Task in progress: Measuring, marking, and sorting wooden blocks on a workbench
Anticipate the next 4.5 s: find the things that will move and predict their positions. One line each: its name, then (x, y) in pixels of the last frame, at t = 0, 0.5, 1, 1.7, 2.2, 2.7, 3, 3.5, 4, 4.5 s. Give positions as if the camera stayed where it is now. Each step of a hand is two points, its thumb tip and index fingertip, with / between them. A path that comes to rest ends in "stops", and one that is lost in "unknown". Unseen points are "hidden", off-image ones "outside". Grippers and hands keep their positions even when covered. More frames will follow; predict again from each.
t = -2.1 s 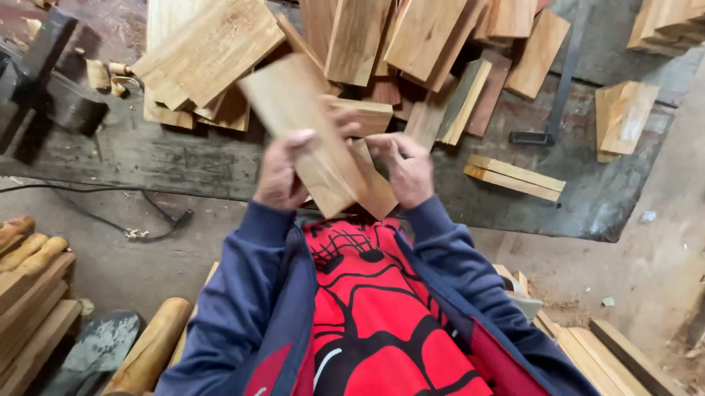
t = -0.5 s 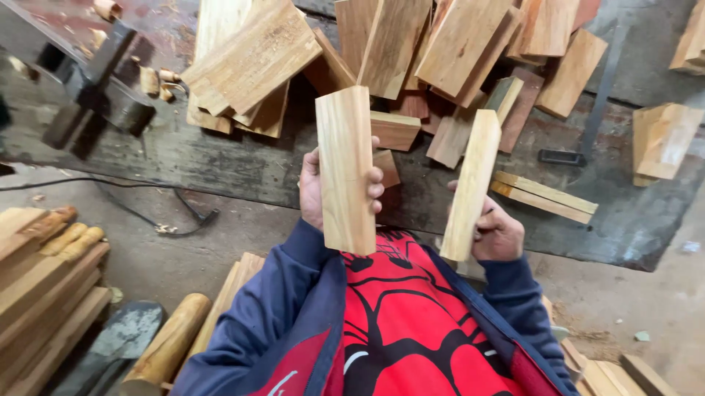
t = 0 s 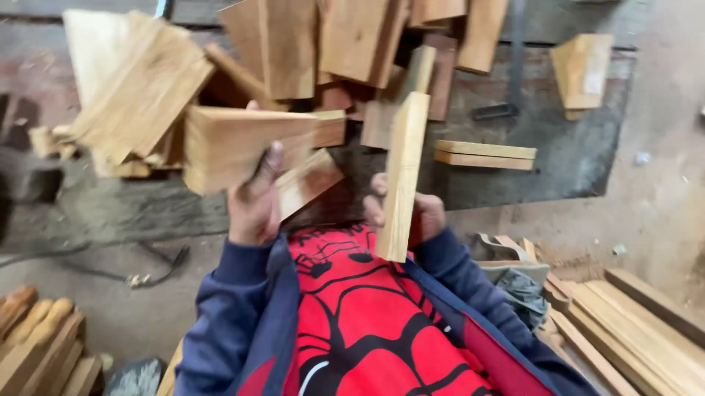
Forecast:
light wooden block: (248, 148) (372, 174) (404, 177) (505, 223) (509, 194) (512, 186) (511, 184) (510, 188) (515, 189) (520, 187)
yellowish wooden block: (403, 176) (403, 165) (434, 177) (505, 209) (505, 180) (512, 176) stops
pair of wooden blocks: (485, 155) (485, 155) (485, 155) (485, 155) (485, 155) (485, 155) (492, 156) (501, 160) (515, 162) (514, 161)
ballpoint pen: hidden hidden hidden hidden hidden hidden hidden hidden (561, 179) (546, 193)
left hand: (283, 149)/(248, 111) (390, 243)/(369, 153) (421, 242)/(409, 169) (459, 230)/(473, 202) (476, 202)/(454, 170) (495, 194)/(470, 167) (490, 194)/(465, 159) (457, 193)/(465, 153) (498, 195)/(451, 159) (504, 162)/(476, 159)
right hand: (402, 193)/(381, 187) (394, 192)/(371, 186) (402, 192)/(379, 189) (515, 233)/(525, 210) (516, 206)/(537, 183) (521, 191)/(535, 172) (513, 193)/(542, 166) (524, 199)/(536, 151) (548, 181)/(552, 161) (536, 176)/(535, 153)

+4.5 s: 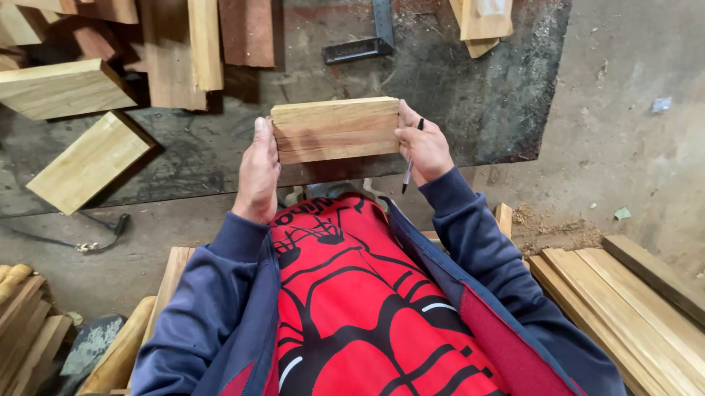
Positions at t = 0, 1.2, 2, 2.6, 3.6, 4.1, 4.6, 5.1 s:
ballpoint pen: (412, 156) (411, 160) (416, 154) (410, 154) (348, 143) (297, 134) (58, 195) outside
left hand: (261, 116)/(273, 111) (261, 122)/(273, 115) (266, 145)/(278, 141) (278, 115)/(255, 98) (211, 157)/(189, 141) outside outside outside
right hand: (396, 133)/(399, 100) (399, 141)/(407, 99) (402, 159)/(401, 124) (399, 115)/(413, 81) (437, 114)/(445, 91) (269, 111)/(268, 103) (43, 184)/(37, 173) outside

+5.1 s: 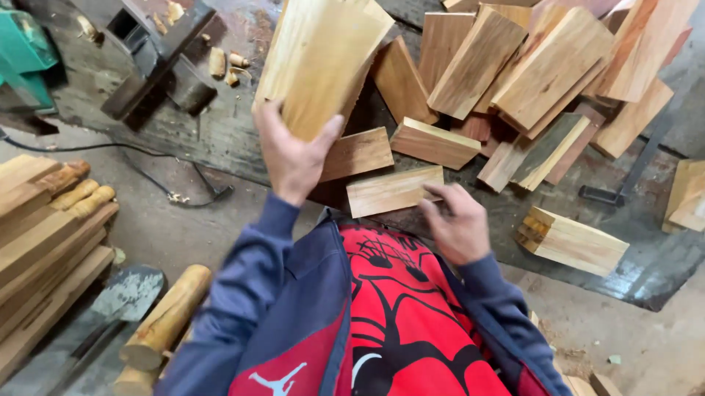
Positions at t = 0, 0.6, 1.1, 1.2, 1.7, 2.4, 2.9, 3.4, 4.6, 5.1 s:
tan wooden block: (355, 154) (453, 118) (485, 83) stops
golden wooden block: (328, 68) (282, 134) (444, 147) (457, 137) (454, 188) (413, 187) (413, 187) (413, 187) (406, 185) (477, 195)
pale wooden block: (342, 55) (342, 55) (342, 55) (342, 55) (342, 55) (368, 111) (397, 176) (431, 157) (314, 177) (362, 178)
ballpoint pen: (434, 199) hidden hidden hidden hidden hidden hidden (441, 219) hidden hidden
left hand: (338, 123)/(286, 102) (275, 163)/(270, 154) (434, 194)/(400, 143) (473, 213)/(458, 150) (467, 129)/(441, 74) (347, 119)/(372, 122) (374, 166)/(401, 185) (433, 185)/(436, 146) (311, 175)/(325, 172) (354, 168)/(374, 179)
right hand: (422, 199)/(422, 187) (450, 163)/(489, 120) (483, 133)/(417, 125) (493, 142)/(440, 122) (483, 171)/(439, 162) (439, 198)/(429, 170) (496, 194)/(471, 153) (449, 180)/(432, 165) (407, 223)/(430, 189) (452, 245)/(458, 213)

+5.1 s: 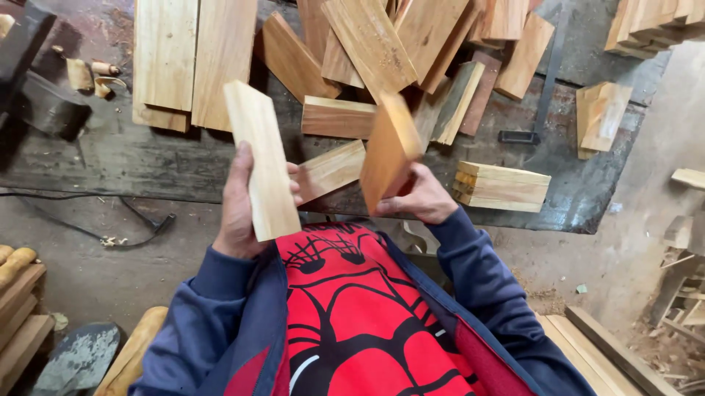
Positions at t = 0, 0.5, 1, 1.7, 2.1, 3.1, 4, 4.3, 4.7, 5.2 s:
golden wooden block: (390, 154) (379, 186) (421, 169) (560, 229) (582, 205) (543, 276) (509, 232) (503, 226) (516, 228) (508, 225)
pale wooden block: (262, 161) (344, 167) (405, 133) (580, 196) (623, 198) (562, 263) (515, 224) (508, 219) (521, 220) (512, 217)
ballpoint pen: hidden (464, 140) (504, 236) (644, 250) (643, 227) hidden hidden hidden hidden hidden
left hand: (248, 151)/(279, 160) (348, 142)/(383, 162) (441, 183)/(417, 141) (571, 221)/(564, 229) (599, 212)/(556, 205) (551, 294)/(551, 247) (479, 235)/(477, 215) (482, 231)/(469, 212) (502, 238)/(482, 204) (485, 214)/(472, 202)
right hand: (376, 209)/(376, 176) (401, 177)/(378, 171) (459, 223)/(479, 188) (601, 240)/(619, 218) (615, 221)/(613, 215) (566, 274)/(583, 257) (529, 232)/(555, 225) (522, 232)/(547, 221) (525, 230)/(569, 215) (528, 226)/(548, 215)

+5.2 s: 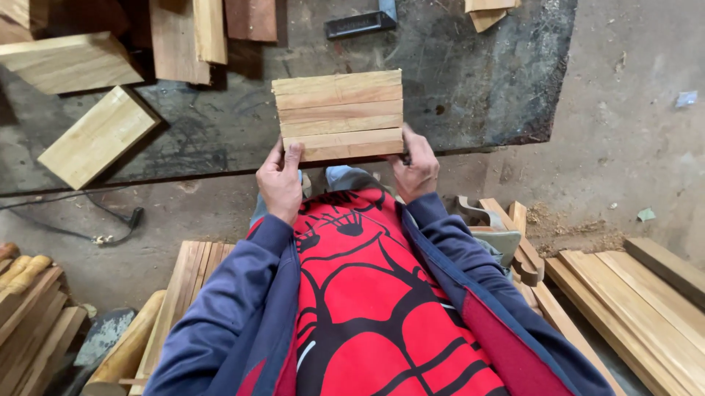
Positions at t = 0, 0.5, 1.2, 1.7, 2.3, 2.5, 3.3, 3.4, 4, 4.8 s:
golden wooden block: (344, 151) (346, 150) (348, 148) (350, 147) (348, 150) (272, 161) (272, 161) (272, 161) (272, 161) (337, 144)
pale wooden block: (343, 139) (344, 137) (347, 136) (349, 135) (346, 136) (271, 148) (271, 148) (271, 148) (271, 148) (336, 131)
metal try square: (387, 9) (387, 9) (387, 9) (387, 9) (387, 9) (387, 9) outside outside (240, 80) (264, 85)
ballpoint pen: hidden hidden hidden hidden hidden hidden hidden hidden (397, 100) (418, 151)
left hand: (296, 143)/(283, 131) (297, 148)/(285, 132) (296, 149)/(265, 129) (290, 150)/(282, 138) (327, 171)/(259, 134) (350, 184)/(335, 95) (371, 127)/(338, 77) (364, 135)/(342, 65) (236, 175)/(233, 162) (288, 165)/(277, 157)
right hand: (382, 147)/(401, 125) (382, 148)/(403, 129) (382, 153)/(423, 108) (387, 154)/(408, 122) (385, 160)/(405, 123) (431, 79)/(438, 70) outside (381, 18)/outside (375, 80)/(376, 78) (394, 125)/(401, 114)

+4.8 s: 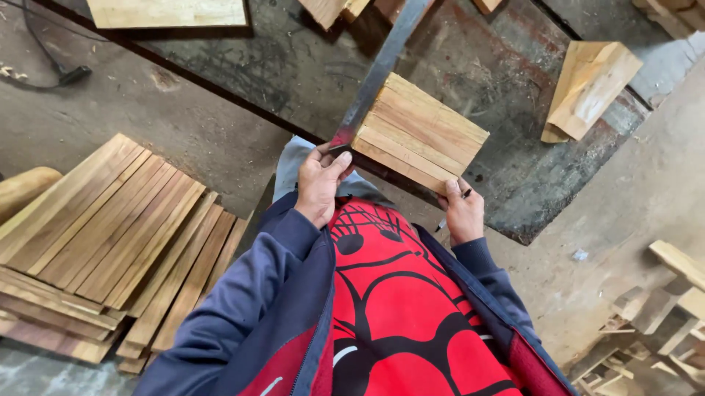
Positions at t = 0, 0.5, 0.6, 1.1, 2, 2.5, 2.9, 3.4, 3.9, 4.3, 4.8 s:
light wooden block: (415, 141) (415, 141) (415, 141) (415, 141) (417, 143) (415, 141) (405, 140) (406, 140) (410, 137) (410, 138) (401, 135)
yellowish wooden block: (423, 128) (423, 128) (423, 128) (423, 128) (414, 129) (416, 124) (411, 120) (415, 125) (424, 119) (423, 120) (397, 111)
pair of wooden blocks: (434, 110) (434, 110) (434, 110) (434, 110) (434, 114) (432, 110) (422, 108) (415, 104) (422, 105) (421, 103) (416, 102)
golden wooden block: (401, 165) (399, 166) (400, 168) (400, 168) (401, 167) (399, 165) (396, 160) (397, 164) (400, 163) (400, 164) (384, 157)
pale wooden block: (408, 154) (406, 155) (406, 157) (406, 156) (407, 155) (406, 153) (400, 150) (402, 152) (406, 150) (405, 151) (391, 146)
metal try square: (376, 75) (383, 66) (383, 71) (385, 70) (387, 70) (383, 72) (366, 99) (367, 91) (370, 86) (374, 76) (374, 79)
ballpoint pen: (454, 210) (450, 212) (460, 206) (449, 210) (472, 184) (470, 185) (434, 140) (432, 129) (427, 132) (431, 131) (461, 144)
right hand: (450, 178)/(456, 171) (450, 179)/(459, 166) (463, 175)/(464, 166) (451, 178)/(453, 171) (474, 158)/(480, 147) (477, 160)/(487, 148) (437, 124)/(433, 93) (433, 130)/(427, 92) (432, 121)/(428, 89) (430, 114)/(432, 87) (392, 191)/(439, 92)

